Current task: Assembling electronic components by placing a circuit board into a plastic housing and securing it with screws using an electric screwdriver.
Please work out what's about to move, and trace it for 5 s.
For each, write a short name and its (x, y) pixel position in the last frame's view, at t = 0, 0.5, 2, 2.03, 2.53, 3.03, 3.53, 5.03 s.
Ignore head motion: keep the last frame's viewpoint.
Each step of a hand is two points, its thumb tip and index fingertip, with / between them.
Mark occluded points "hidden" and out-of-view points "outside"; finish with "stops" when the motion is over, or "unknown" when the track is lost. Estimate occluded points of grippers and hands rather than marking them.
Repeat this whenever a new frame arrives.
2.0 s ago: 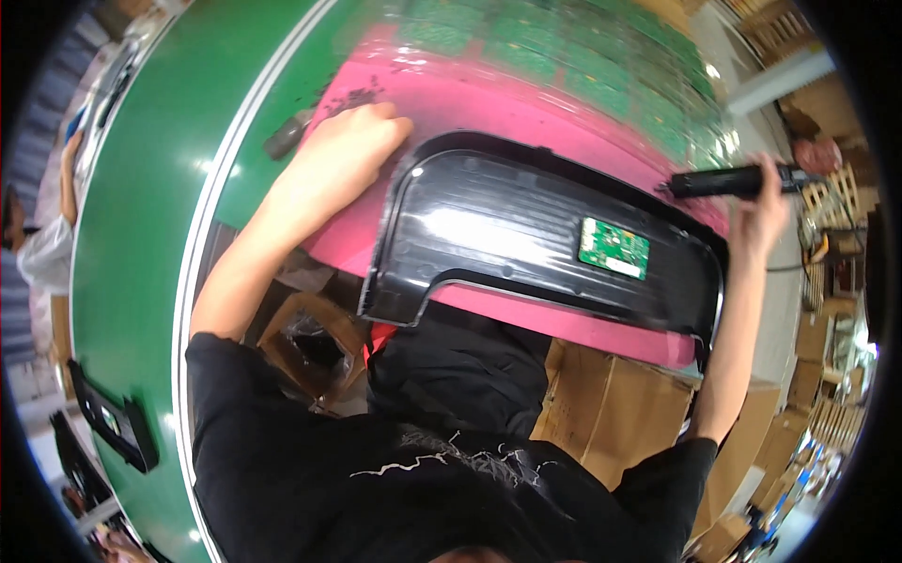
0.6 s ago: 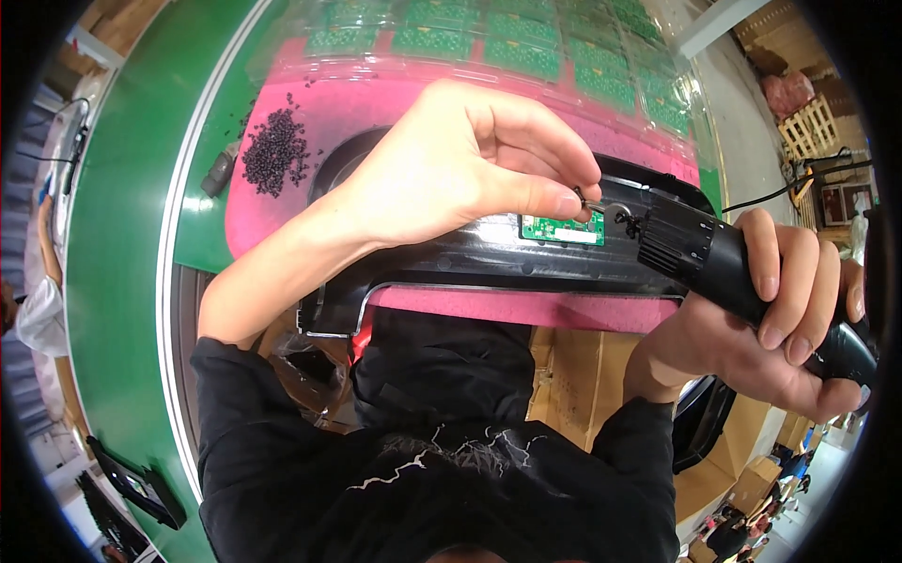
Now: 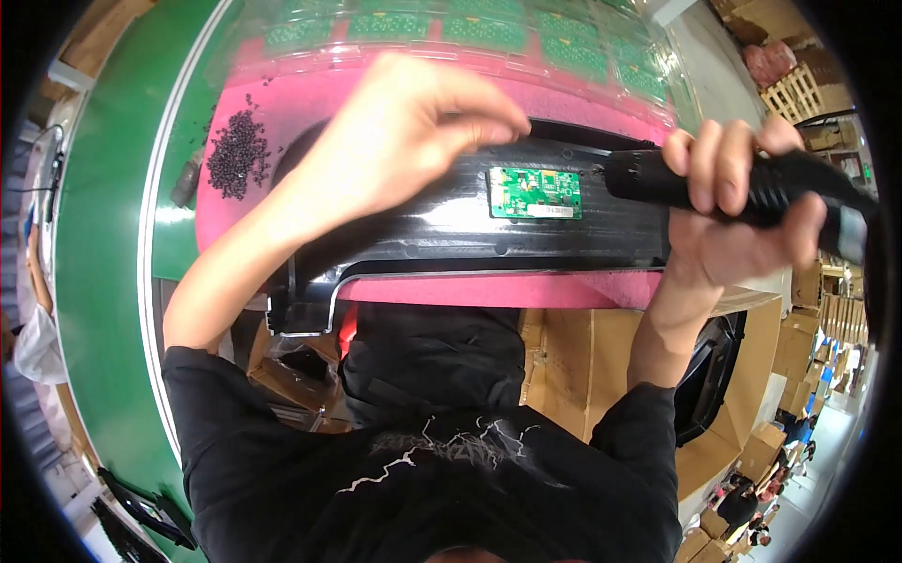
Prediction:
black electric screwdriver: (733, 187) (690, 138) (667, 129) (672, 129) (664, 154) (646, 129) (628, 118) (629, 157)
left hand: (496, 131)/(517, 122) (454, 186)/(498, 175) (436, 190)/(488, 177) (440, 188)/(490, 176) (502, 169)/(522, 147) (487, 152)/(497, 128) (480, 129)/(471, 121) (481, 170)/(487, 155)
right hand: (827, 238)/(769, 135) (709, 113)/(673, 95) (699, 109)/(642, 77) (719, 117)/(655, 79) (831, 207)/(763, 103) (790, 117)/(708, 49) (668, 79)/(606, 60) (682, 146)/(598, 103)

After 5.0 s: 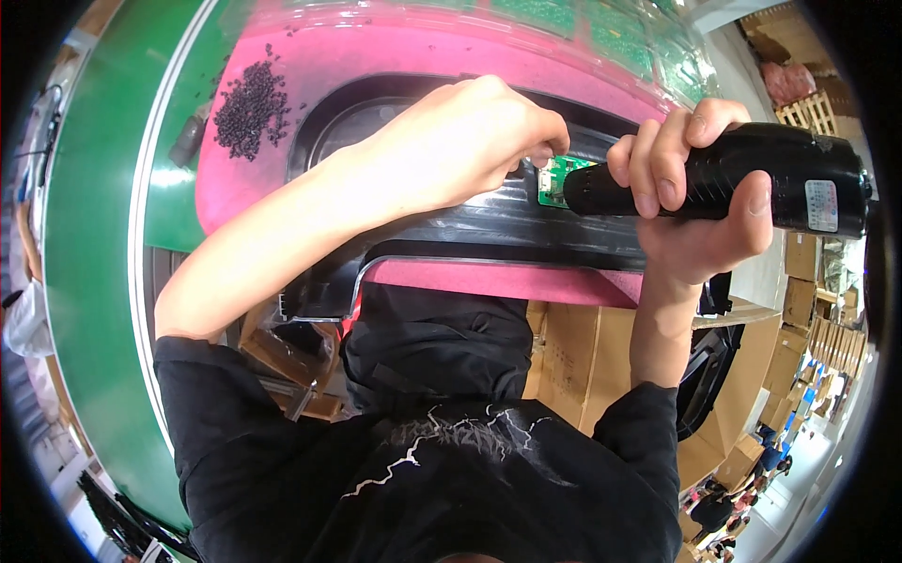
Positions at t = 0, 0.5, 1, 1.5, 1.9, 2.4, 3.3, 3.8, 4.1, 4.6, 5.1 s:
black plastic housing with green circuit board: (507, 200) (507, 200) (507, 200) (507, 200) (507, 200) (507, 200) (564, 166) hidden hidden hidden hidden
black electric screwdriver: (716, 179) (702, 192) (694, 189) (723, 233) (748, 217) (738, 202) (681, 66) stops
left hand: (541, 155)/(549, 140) (540, 143)/(510, 133) (529, 177)/(518, 154) (554, 211)/(564, 169) (554, 166)/(557, 103) (495, 122)/(558, 107) (367, 55)/(384, 14) (39, 206)/(44, 182) (50, 261)/(53, 237) (71, 222)/(64, 233) (387, 253)/(413, 258)
right hand: (772, 185)/(700, 118) (763, 236)/(694, 132) (784, 252)/(700, 133) (831, 361)/(822, 233) (811, 226)/(771, 168) (769, 192)/(737, 161) (510, 373)/(506, 360) (420, 386)/(419, 378) (424, 392)/(421, 386) (402, 396)/(399, 381) (413, 398)/(409, 378)

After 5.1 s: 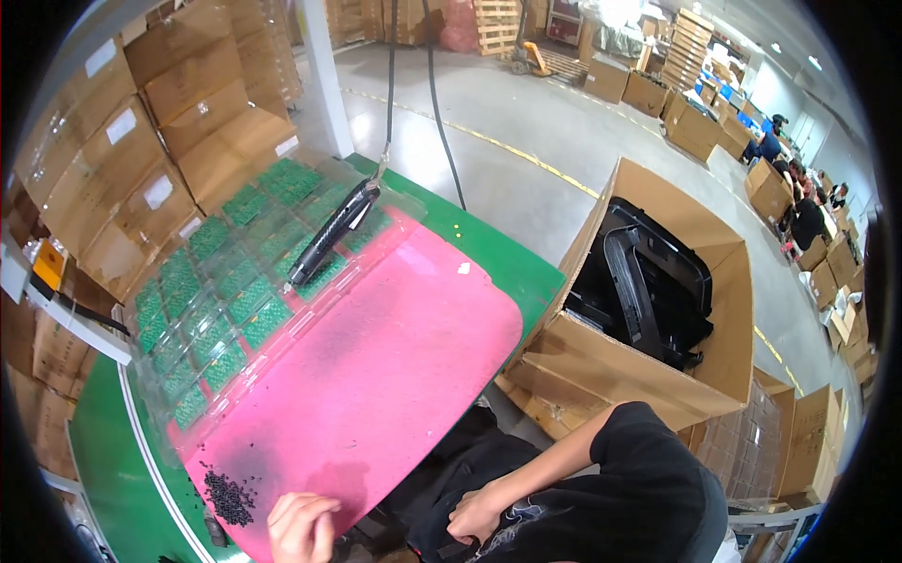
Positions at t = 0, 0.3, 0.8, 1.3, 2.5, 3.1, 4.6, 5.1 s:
left hand: (325, 512)/(333, 506) (398, 523)/(400, 508) (455, 529)/(458, 521) (461, 520)/(459, 509) (466, 522)/(463, 516) (461, 541)/(457, 533) (426, 507)/(433, 492) (410, 486)/(416, 480)
right hand: (487, 544)/(474, 537) (506, 516)/(485, 516) unknown

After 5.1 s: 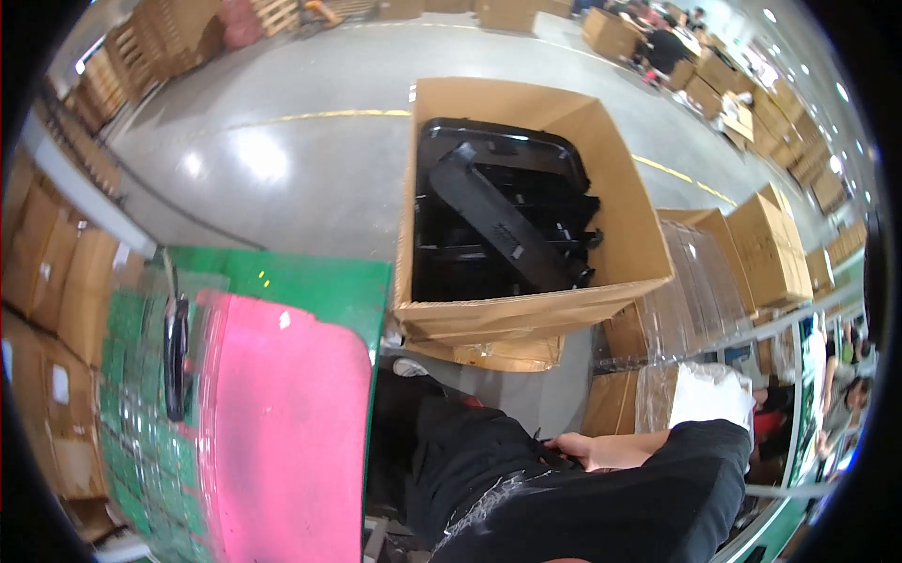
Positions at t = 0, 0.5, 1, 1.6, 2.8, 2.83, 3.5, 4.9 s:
black mesh pouch with strap: hidden hidden hidden hidden (548, 412) (538, 413) (434, 409) (399, 427)
left hand: (401, 493)/(403, 483) (454, 554)/(463, 543) outside outside/(524, 559) (422, 529)/(426, 527) (415, 532)/(416, 530) (426, 492)/(417, 484) (509, 435)/(502, 425)
right hand: (544, 447)/(537, 458) (609, 459)/(610, 460) (624, 433)/(628, 434) (622, 427)/(627, 433) (595, 407)/(609, 420) (589, 402)/(603, 415) (489, 284)/(498, 304) (438, 321)/(444, 350)

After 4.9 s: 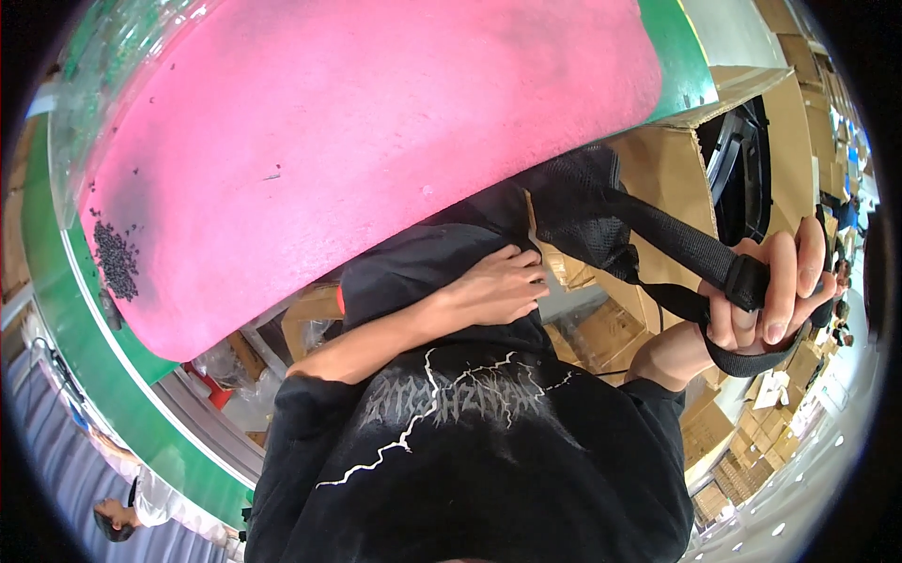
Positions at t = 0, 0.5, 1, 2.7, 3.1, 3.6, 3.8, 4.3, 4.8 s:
black mesh pouch with strap: (578, 208) (497, 250) (492, 242) (514, 245) (490, 233) (488, 234) (485, 233) (493, 238) (515, 229)
left hand: (534, 309)/(537, 294) (413, 200)/(435, 187) (407, 233)/(406, 195) (534, 208)/(532, 201) (538, 281)/(552, 265) (521, 287)/(532, 268) (519, 283)/(535, 258) (515, 268)/(538, 214) (522, 252)/(546, 207)
right hand: (833, 277)/(804, 285) (569, 355)/(533, 381) (498, 379)/(463, 334) (575, 289)/(579, 284) (578, 294)/(586, 288) (580, 279)/(585, 275) (564, 274)/(565, 263) (542, 264)/(545, 248) (539, 247)/(543, 239)

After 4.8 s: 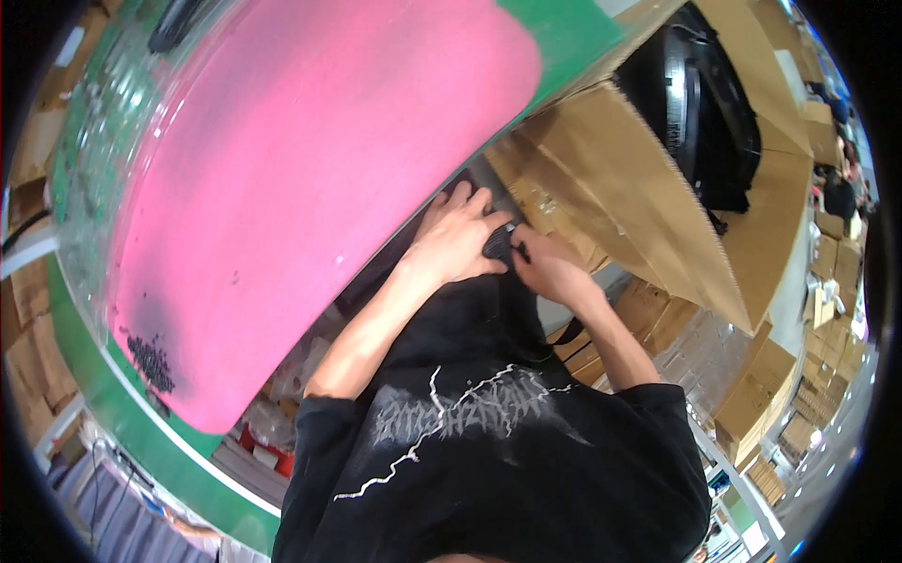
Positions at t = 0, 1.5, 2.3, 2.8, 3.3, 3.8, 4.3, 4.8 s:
right hand: (513, 254)/(515, 245) (494, 255)/(496, 251) (494, 251)/(496, 243) (493, 251)/(497, 240) (492, 250)/(496, 239) (493, 252)/(498, 239) (496, 255)/(504, 249) (486, 257)/(498, 235)

